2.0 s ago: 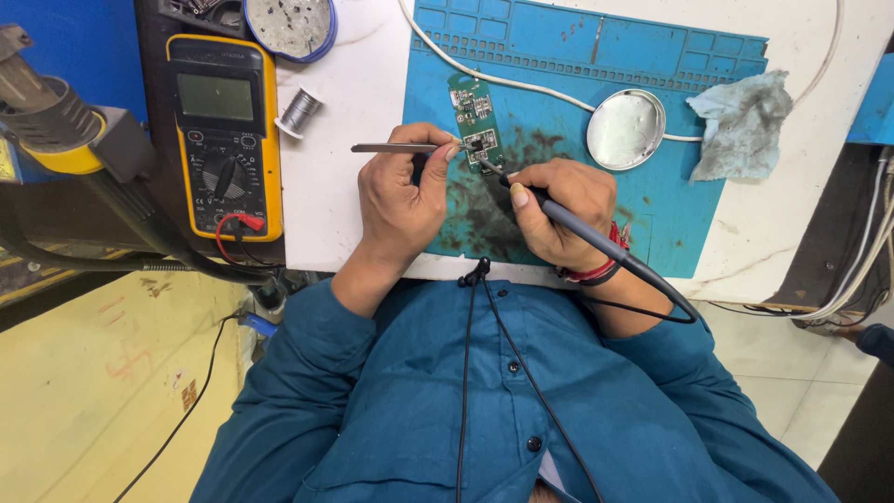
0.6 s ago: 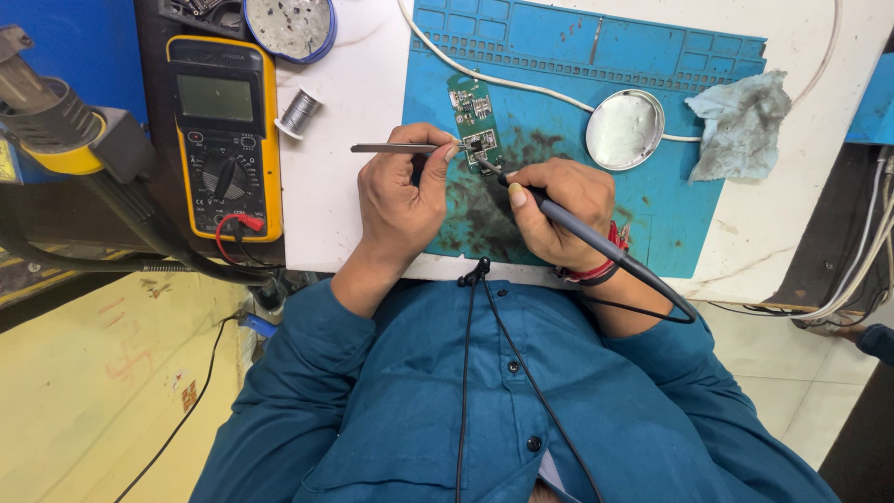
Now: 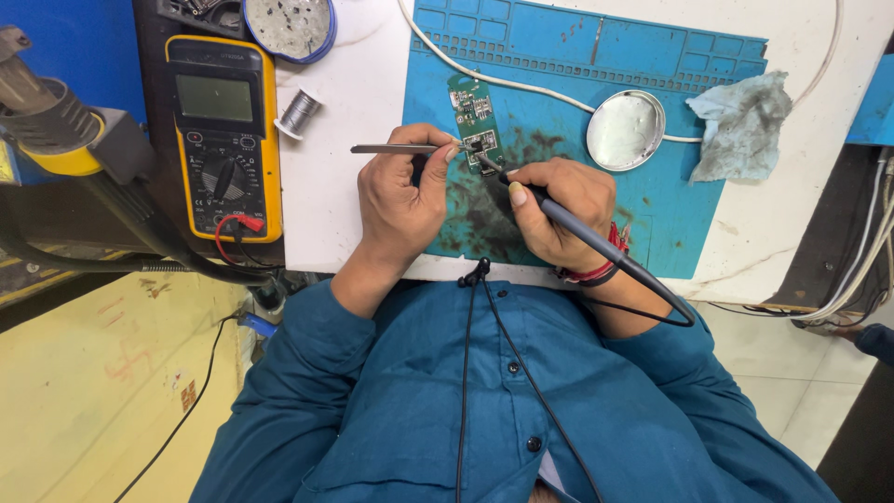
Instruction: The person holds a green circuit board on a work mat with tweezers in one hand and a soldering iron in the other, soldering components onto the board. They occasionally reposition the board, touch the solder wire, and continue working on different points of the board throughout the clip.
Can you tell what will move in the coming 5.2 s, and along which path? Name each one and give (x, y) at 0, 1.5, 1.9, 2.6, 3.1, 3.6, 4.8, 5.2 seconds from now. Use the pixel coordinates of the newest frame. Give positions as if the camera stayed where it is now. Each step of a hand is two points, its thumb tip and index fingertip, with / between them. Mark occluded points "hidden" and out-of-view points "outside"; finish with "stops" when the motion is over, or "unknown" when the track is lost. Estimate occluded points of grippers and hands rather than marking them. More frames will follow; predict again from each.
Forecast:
metal tweezers: (408, 148) hidden hidden (365, 136) outside (463, 6) (476, 24) (478, 30)
gray soldering iron: (566, 218) (577, 206) (562, 192) (517, 131) (636, 65) (683, 107) (597, 150) (598, 152)
left hand: (452, 143)/(446, 142) outside (433, 143)/(429, 109) (412, 122)/(409, 104) outside (499, 45)/(499, 36) (495, 84)/(497, 74) (494, 84)/(495, 74)
right hand: (515, 183)/(520, 179) (525, 170)/(528, 166) (522, 150)/(526, 127) (501, 135)/(494, 85) (604, 38)/outside (663, 83)/(649, 70) (549, 135)/(552, 138) (550, 138)/(551, 140)

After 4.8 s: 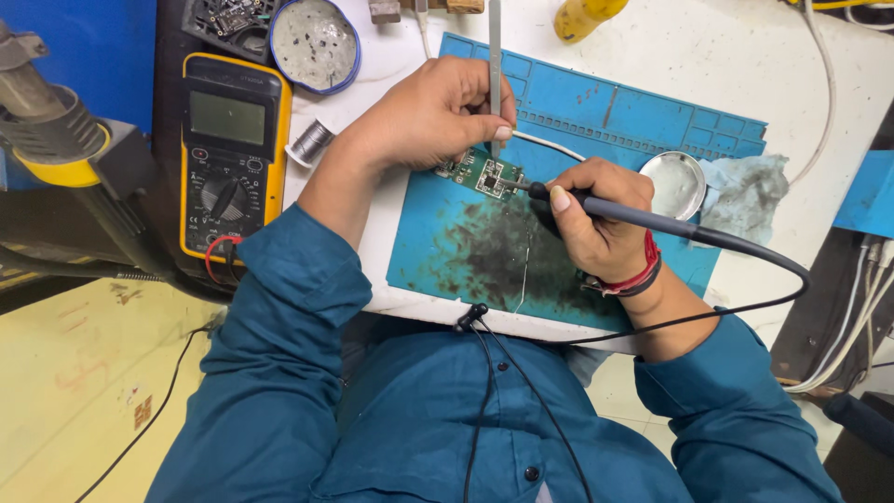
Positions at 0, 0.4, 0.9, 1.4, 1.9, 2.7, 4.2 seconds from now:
gray soldering iron: (603, 207) (604, 209) (603, 209) (600, 211) (601, 211) (598, 215) (604, 186)
left hand: (508, 131)/(511, 122) (507, 130)/(509, 121) (505, 131)/(509, 122) (505, 131)/(508, 122) (506, 131)/(510, 122) (505, 130)/(506, 123) (500, 106)/(502, 97)
right hand: (557, 187)/(560, 189) (558, 190)/(559, 191) (557, 188)/(559, 192) (553, 191)/(556, 196) (554, 193)/(557, 197) (553, 195)/(556, 198) (573, 166)/(589, 141)

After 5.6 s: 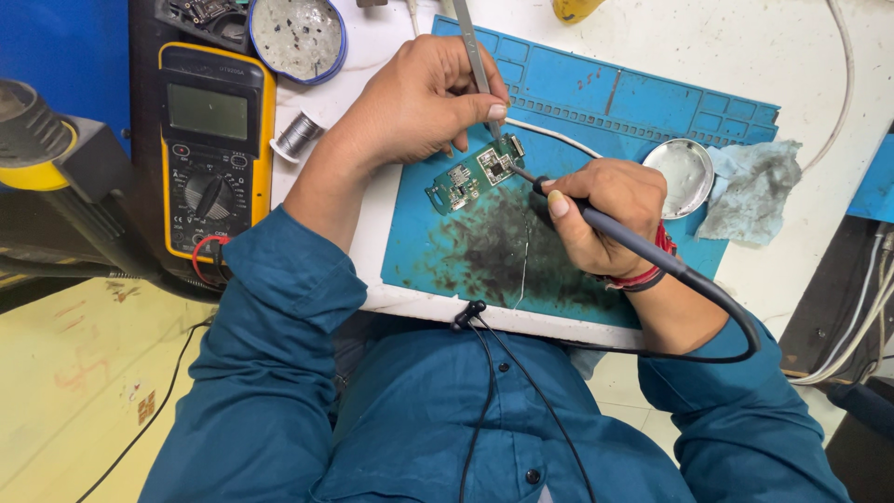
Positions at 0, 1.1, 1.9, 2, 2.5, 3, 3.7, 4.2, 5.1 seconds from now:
metal tweezers: (476, 67) (477, 67) (475, 65) (475, 65) (461, 28) (412, 120) (360, 217) (376, 125) (396, 143)
gray soldering iron: (594, 218) (596, 219) (595, 220) (595, 220) (598, 213) (605, 199) (525, 167) (543, 171) (592, 162)
left hand: (500, 108)/(496, 100) (499, 108)/(497, 100) (499, 106)/(495, 101) (498, 105)/(494, 100) (479, 33)/(469, 27) outside (388, 207)/(385, 177) (396, 124)/(398, 105) (433, 141)/(427, 126)
right hand: (555, 192)/(563, 194) (555, 191)/(562, 195) (552, 192)/(559, 195) (552, 193)/(560, 196) (562, 189)/(567, 188) (559, 173)/(558, 172) (480, 165)/(509, 109) (504, 169)/(514, 120) (549, 153)/(553, 137)

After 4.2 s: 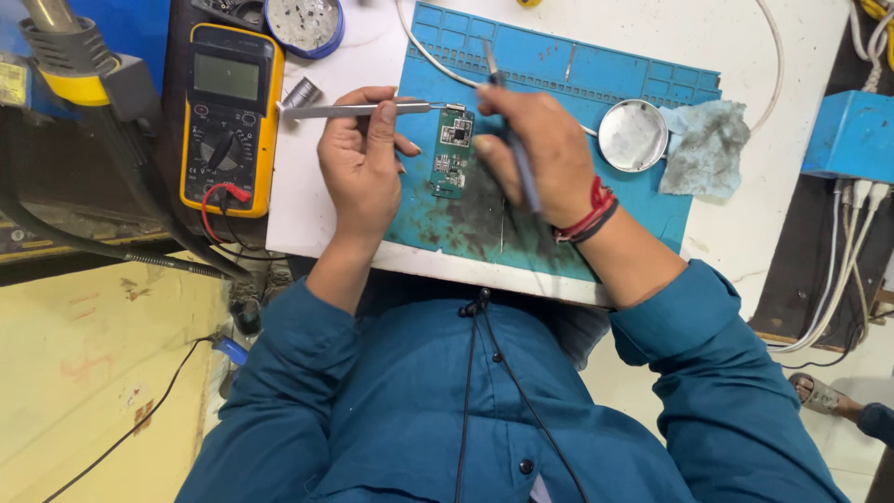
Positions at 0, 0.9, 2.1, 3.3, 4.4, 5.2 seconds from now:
metal tweezers: (370, 109) (388, 126) (400, 129) stops
gray soldering iron: (515, 142) (560, 137) (567, 149) (566, 157) (567, 154) (571, 147)
left hand: (387, 106)/(390, 94) (420, 123)/(415, 113) (428, 126)/(425, 122) (428, 127)/(422, 123) (428, 128)/(422, 124) (434, 132)/(426, 124)
right hand: (482, 144)/(486, 96) (521, 131)/(525, 119) (525, 138)/(533, 143) (526, 145)/(532, 149) (525, 140)/(534, 144) (534, 138)/(541, 116)

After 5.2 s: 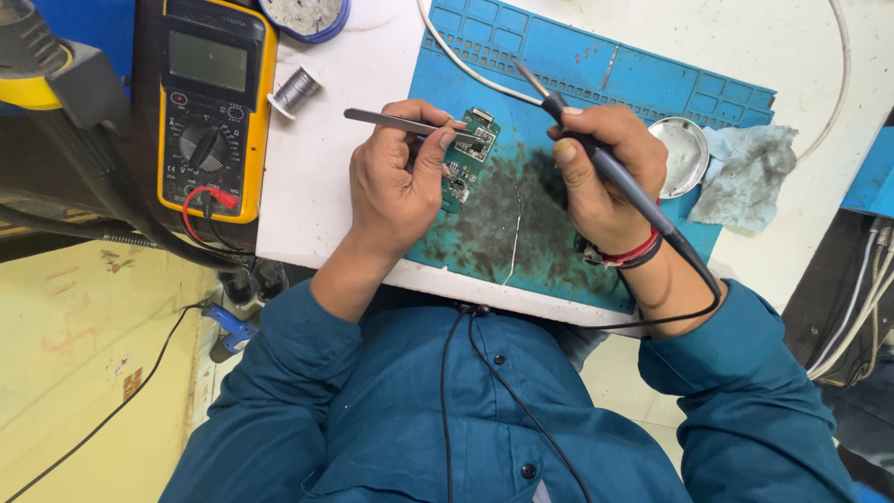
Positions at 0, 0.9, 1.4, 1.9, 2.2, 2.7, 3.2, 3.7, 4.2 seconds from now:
gray soldering iron: (601, 158) (602, 178) (609, 163) (637, 140) (613, 144) (591, 187) (591, 191) stops
right hand: (560, 145)/(570, 119) (617, 168)/(603, 157) (650, 153)/(597, 145) (685, 152)/(640, 119) (588, 143)/(596, 124) (552, 165)/(559, 171) stops

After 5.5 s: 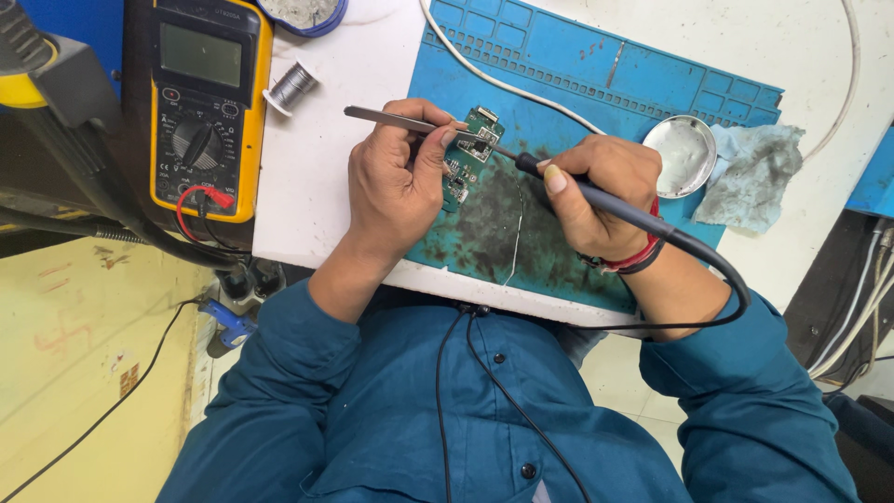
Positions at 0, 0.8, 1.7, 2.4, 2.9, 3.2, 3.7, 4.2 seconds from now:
green circuit board: (469, 159) (469, 159) (464, 154) (458, 136) stops
metal tweezers: (413, 124) (401, 131) hidden (380, 194) (402, 137) (414, 141) stops
gray soldering iron: (587, 193) (597, 163) (590, 158) (537, 155) (589, 196) (581, 201) stops
left hand: (448, 126)/(444, 120) (427, 150)/(431, 141) (454, 211)/(446, 195) (425, 179)/(426, 155) (452, 142)/(448, 131) (458, 145)/(454, 136) stops
right hand: (551, 169)/(559, 176) (569, 143)/(573, 130) (555, 140)/(553, 115) (494, 176)/(510, 121) (550, 174)/(551, 169) (539, 181)/(543, 175) stops

